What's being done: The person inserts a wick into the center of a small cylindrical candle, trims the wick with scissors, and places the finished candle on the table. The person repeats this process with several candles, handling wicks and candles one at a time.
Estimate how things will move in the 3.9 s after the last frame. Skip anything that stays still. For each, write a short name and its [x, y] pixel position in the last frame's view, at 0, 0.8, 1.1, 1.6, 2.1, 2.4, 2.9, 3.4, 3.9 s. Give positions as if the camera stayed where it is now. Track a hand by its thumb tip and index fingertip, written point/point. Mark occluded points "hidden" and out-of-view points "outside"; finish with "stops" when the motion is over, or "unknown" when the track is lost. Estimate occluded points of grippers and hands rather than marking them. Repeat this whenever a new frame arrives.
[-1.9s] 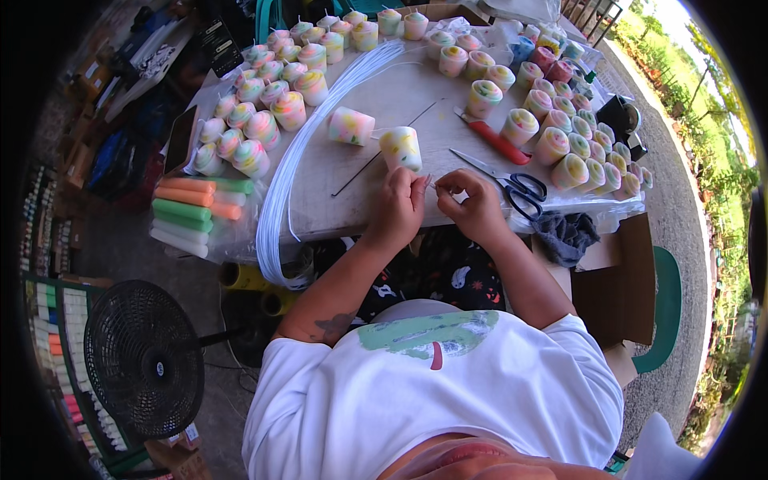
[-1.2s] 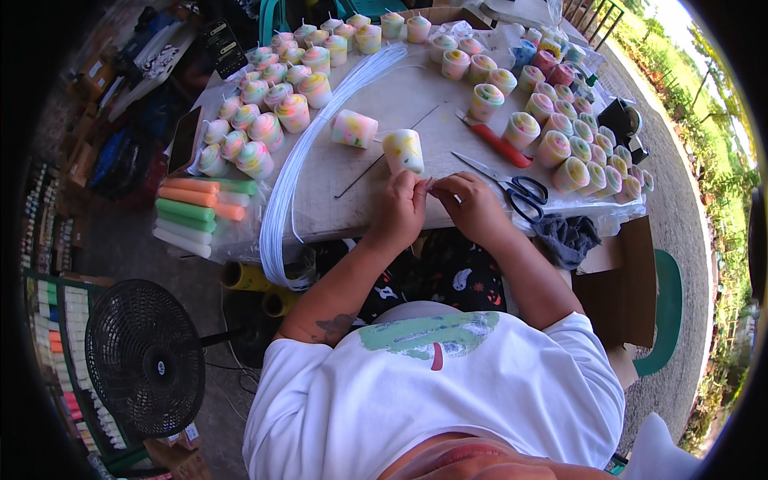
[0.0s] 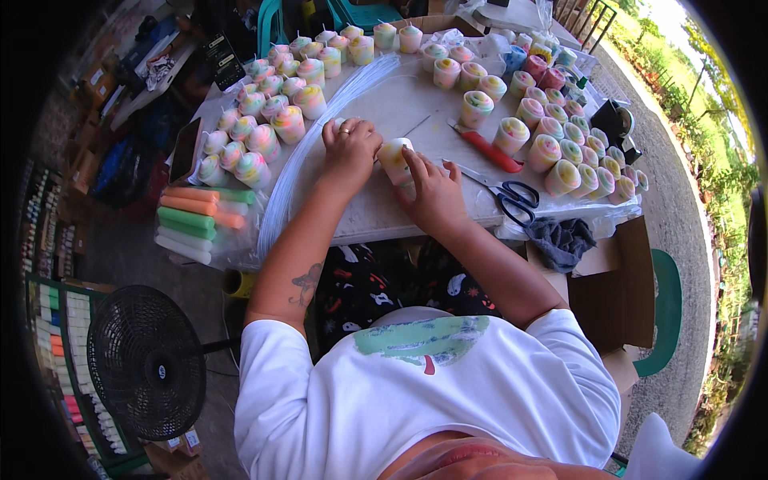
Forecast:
yellow-green swirl candle: [397, 160] [436, 182] [441, 181] [420, 180] [419, 178] [414, 174] [409, 179] [408, 172] [406, 173]
black-handled scissors: [499, 192] [499, 192] [499, 192] [492, 191] [515, 159] [470, 168] [503, 159] [523, 187] [466, 162]
left hand: [374, 147]/[377, 144] [362, 150]/[369, 133] [436, 210]/[440, 159] [435, 198]/[423, 158] [431, 193]/[418, 157] [431, 193]/[416, 153] [420, 187]/[407, 149] stops
right hand: [397, 192]/[407, 150] [438, 206]/[449, 166] [431, 205]/[451, 158] [511, 206]/[514, 193] [478, 188]/[481, 165] [447, 196]/[444, 174] [450, 187]/[449, 164] [461, 192]/[476, 165] [432, 202]/[436, 174]

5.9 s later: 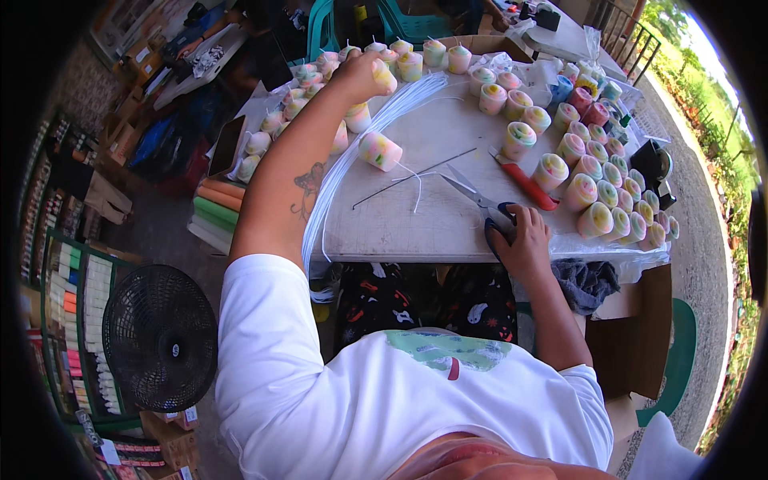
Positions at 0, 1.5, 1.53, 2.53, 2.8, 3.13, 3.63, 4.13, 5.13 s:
yellow-green swirl candle: [380, 78] [378, 95] stops
pink swirl candle: [380, 151] [387, 174] [388, 180] [426, 206] [426, 206] [433, 211] [433, 203] [424, 199] [428, 204]
black-handled scissors: [485, 204] [499, 197] stops
left hand: [388, 94]/[380, 58] [382, 192]/[391, 154] [386, 199]/[393, 160] [416, 225]/[415, 178] [419, 225]/[415, 174] [440, 245]/[450, 199] [458, 226]/[462, 224] [457, 224]/[456, 225] [398, 180]/[391, 186]
right hand: [495, 234]/[510, 209] [428, 188]/[430, 184] [432, 192]/[433, 189] [483, 268]/[466, 257] [480, 266]/[468, 256] [468, 250]/[466, 238] [471, 236]/[471, 227] [468, 231]/[469, 224] [453, 231]/[467, 202]

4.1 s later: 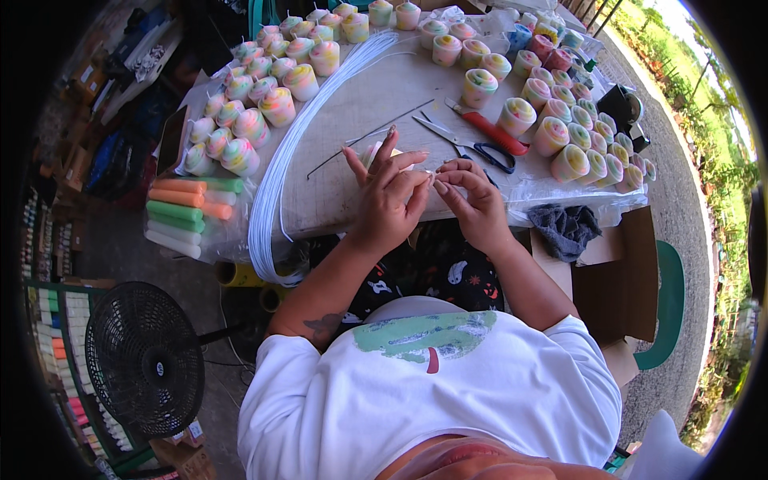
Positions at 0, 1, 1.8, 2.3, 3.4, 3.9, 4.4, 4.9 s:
pink swirl candle: [384, 157] [389, 165] [407, 183] [403, 214] [384, 192] [387, 191] [393, 190] [400, 193]
left hand: [424, 183]/[423, 184] [354, 146]/[348, 154] [317, 168]/[370, 160] [342, 172]/[403, 175] [321, 162]/[374, 156] [326, 161]/[377, 156] [339, 163]/[387, 161] [341, 164]/[393, 161]
right hand: [437, 189]/[437, 181] [421, 191]/[432, 159] [400, 220]/[433, 163] [433, 239]/[425, 220] [425, 233]/[418, 224] [428, 220]/[422, 207] [436, 210]/[432, 202] [441, 207]/[440, 201]

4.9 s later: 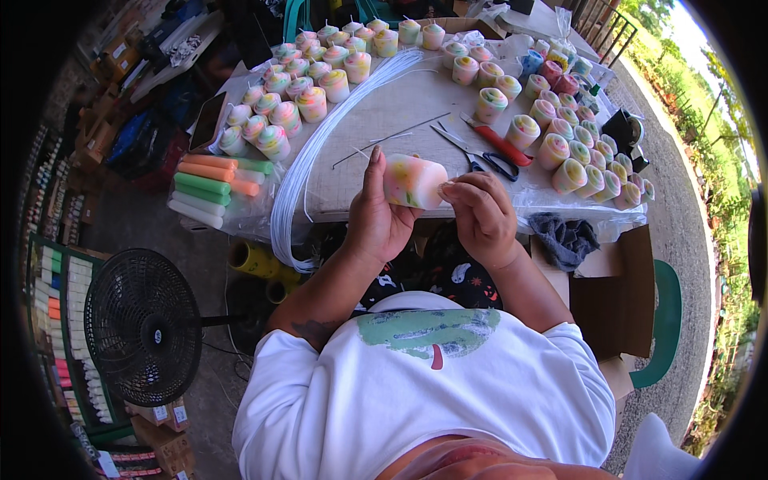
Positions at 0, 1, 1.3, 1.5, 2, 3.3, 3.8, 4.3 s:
pink swirl candle: [415, 181] [416, 180] [417, 180] [419, 180] [418, 182] [391, 174] [403, 160] [419, 157]
black-handled scissors: [474, 155] [474, 155] [474, 155] [474, 155] [474, 155] [479, 166] [536, 152] [557, 196]
left hand: [367, 153]/[411, 157] [364, 154]/[406, 151] [365, 154]/[408, 152] [366, 154]/[409, 152] [366, 154]/[408, 152] [348, 141]/[383, 147] [367, 130]/[401, 139] [380, 131]/[407, 138]
right hand: [449, 196]/[448, 186] [448, 195]/[455, 186] [449, 194]/[454, 188] [447, 195]/[452, 188] [444, 200]/[453, 191] [496, 197]/[502, 169] [484, 187]/[502, 137] [477, 190]/[515, 152]

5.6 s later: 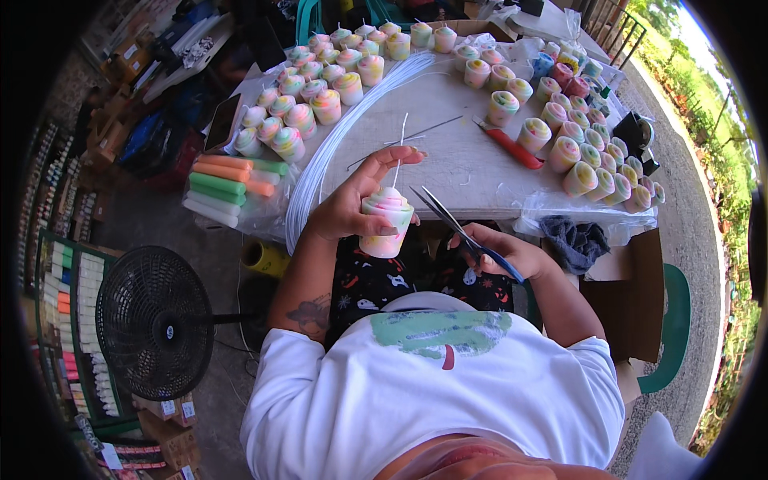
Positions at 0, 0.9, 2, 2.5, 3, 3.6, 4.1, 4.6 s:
pink swirl candle: [385, 223] [353, 102] [319, 127] stops
black-handled scissors: [466, 238] [496, 179] [475, 162] [486, 166] stops
white wick piece: hidden hidden [317, 119] [437, 195] [487, 197] [431, 200] [440, 200] [463, 194]
left hand: [390, 229]/[407, 145] [375, 110]/[337, 67] [306, 116]/[313, 94] [424, 216]/[426, 209] [468, 225]/[471, 211] [443, 208]/[446, 210] [440, 204]/[448, 205] [471, 200]/[472, 202]
right hand: [479, 263]/[452, 244] [491, 211]/[501, 176] [494, 176]/[494, 151] [453, 200]/[441, 192] [486, 202]/[482, 202] [499, 209]/[500, 201] [460, 227]/[461, 212] [481, 224]/[485, 213]

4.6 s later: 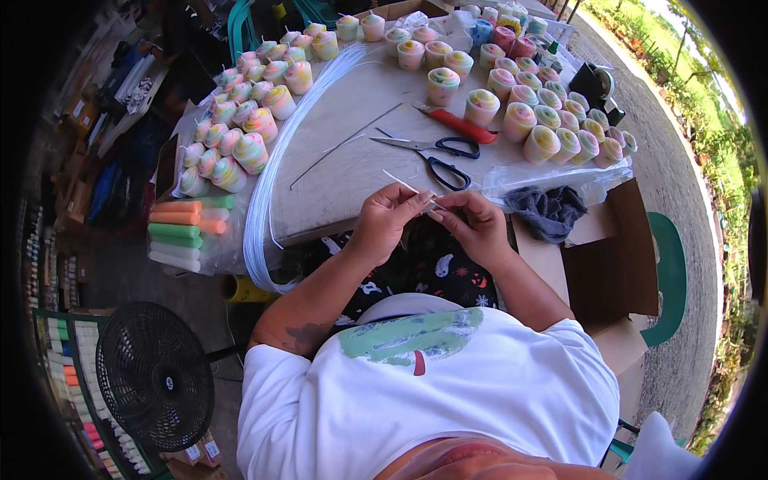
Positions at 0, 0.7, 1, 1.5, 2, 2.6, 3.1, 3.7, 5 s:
white pastel swirl candle: [481, 107] [483, 105] [477, 102] [463, 136] [429, 140] [399, 162] [388, 185] [390, 149] [390, 149]
white wick piece: [412, 190] [528, 148] [521, 136] [467, 119] [423, 121] [397, 142] [390, 175] [393, 183] [323, 190]
white wick piece: [350, 140] [350, 140] [350, 140] [350, 140] [350, 140] [350, 140] [350, 140] [350, 140] [336, 152]
left hand: [421, 195]/[423, 196] [483, 117]/[475, 77] [482, 111]/[467, 89] [466, 146]/[457, 117] [418, 130]/[426, 128] [391, 154]/[395, 151] [384, 184]/[379, 167] [404, 207]/[404, 182] [313, 168]/[317, 164]
right hand: [437, 217]/[439, 204] [546, 175]/[547, 170] [542, 165]/[538, 158] [494, 150]/[491, 141] [468, 143]/[454, 137] [440, 183]/[427, 163] [431, 207]/[421, 192] [435, 206]/[433, 194] [361, 161]/[362, 155]

